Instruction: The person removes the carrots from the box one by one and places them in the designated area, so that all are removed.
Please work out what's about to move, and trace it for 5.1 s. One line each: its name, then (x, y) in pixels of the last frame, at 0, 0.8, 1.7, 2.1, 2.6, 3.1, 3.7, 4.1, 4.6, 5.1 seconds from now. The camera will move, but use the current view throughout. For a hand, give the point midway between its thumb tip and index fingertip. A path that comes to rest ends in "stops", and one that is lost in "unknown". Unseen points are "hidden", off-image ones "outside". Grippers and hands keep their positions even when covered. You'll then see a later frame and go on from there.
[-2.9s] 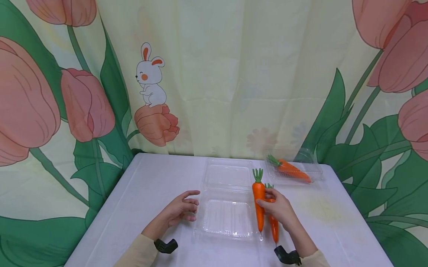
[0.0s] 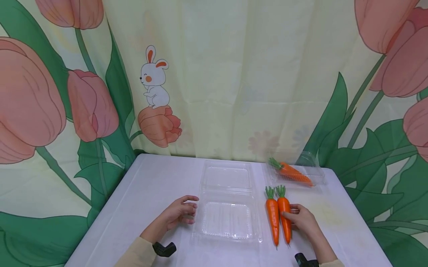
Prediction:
clear plastic clamshell box: (227, 204) (227, 204) (227, 204) (224, 205) (219, 204) (216, 202) (216, 202) (216, 202) (209, 202) (199, 200)
clear plastic clamshell box: (296, 171) (296, 171) (294, 171) (294, 171) (291, 170) (285, 169) (286, 169) (282, 169) (275, 168) (265, 167)
orange toy carrot with green top: (292, 172) (292, 172) (290, 171) (290, 171) (287, 170) (282, 169) (283, 170) (278, 169) (272, 169) (263, 168)
right hand: (289, 211) (294, 207) (322, 178) (315, 179) (311, 178) (306, 176) (310, 175) (306, 177) (298, 175) (288, 175)

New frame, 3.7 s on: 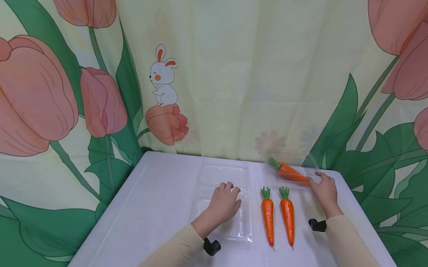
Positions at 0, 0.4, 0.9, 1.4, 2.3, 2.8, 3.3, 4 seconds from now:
clear plastic clamshell box: (221, 201) (221, 201) (215, 200) (205, 198) (183, 195) (174, 194) (172, 191) (172, 191)
clear plastic clamshell box: (292, 170) (288, 170) (281, 169) (271, 168) (254, 168) (245, 169) stops
orange toy carrot with green top: (289, 171) (285, 170) (278, 170) (269, 168) (251, 168) (243, 169) stops
left hand: (241, 196) (255, 207) (248, 207) (236, 205) (212, 198) (203, 196) (211, 190) (219, 178)
right hand: (317, 177) (313, 178) (304, 177) (295, 176) (276, 175) (268, 177) (268, 179) (275, 179)

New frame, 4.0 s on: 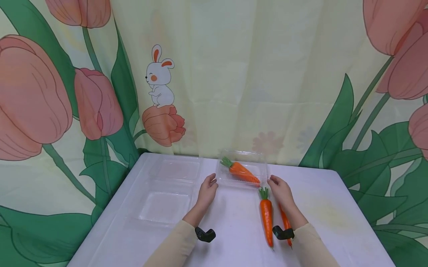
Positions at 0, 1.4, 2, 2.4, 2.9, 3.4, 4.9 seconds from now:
orange toy carrot with green top: (267, 217) (269, 219) (268, 224) (275, 220) (275, 211) stops
clear plastic clamshell box: (242, 171) (233, 178) (233, 178) (233, 178) (232, 181) (233, 189) (232, 193)
orange toy carrot with green top: (241, 171) (232, 178) (231, 178) (231, 178) (230, 181) (231, 189) (231, 193)
left hand: (217, 179) (208, 192) (207, 193) (207, 190) (205, 195) (204, 202) (206, 205)
right hand: (273, 179) (264, 190) (264, 192) (263, 193) (263, 195) (266, 203) (264, 208)

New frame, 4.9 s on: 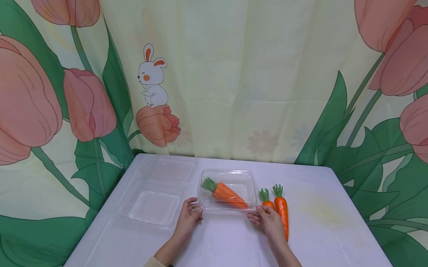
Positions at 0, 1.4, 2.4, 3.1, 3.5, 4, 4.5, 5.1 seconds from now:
orange toy carrot with green top: (226, 192) (227, 193) (227, 197) (229, 201) stops
orange toy carrot with green top: (224, 197) (225, 198) (225, 203) (226, 207) stops
right hand: (259, 207) (260, 209) (263, 214) (263, 205) (263, 195) (264, 183) (266, 173) (266, 167)

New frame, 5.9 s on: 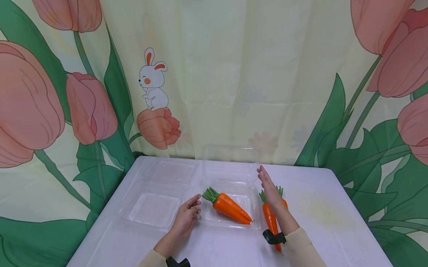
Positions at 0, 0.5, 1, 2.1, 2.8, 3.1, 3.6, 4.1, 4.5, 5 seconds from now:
right hand: (263, 170) (262, 170) (257, 175) (254, 180) (243, 190) (237, 199) (231, 211) stops

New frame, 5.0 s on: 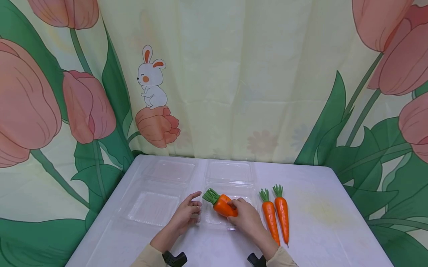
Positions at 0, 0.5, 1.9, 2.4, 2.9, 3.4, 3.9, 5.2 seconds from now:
orange toy carrot with green top: (229, 204) (229, 203) (233, 192) (236, 193) (240, 195) (246, 196) (255, 197) (282, 203)
right hand: (230, 213) (229, 213) (236, 195) (239, 196) (243, 196) (250, 197) (259, 198) (286, 203)

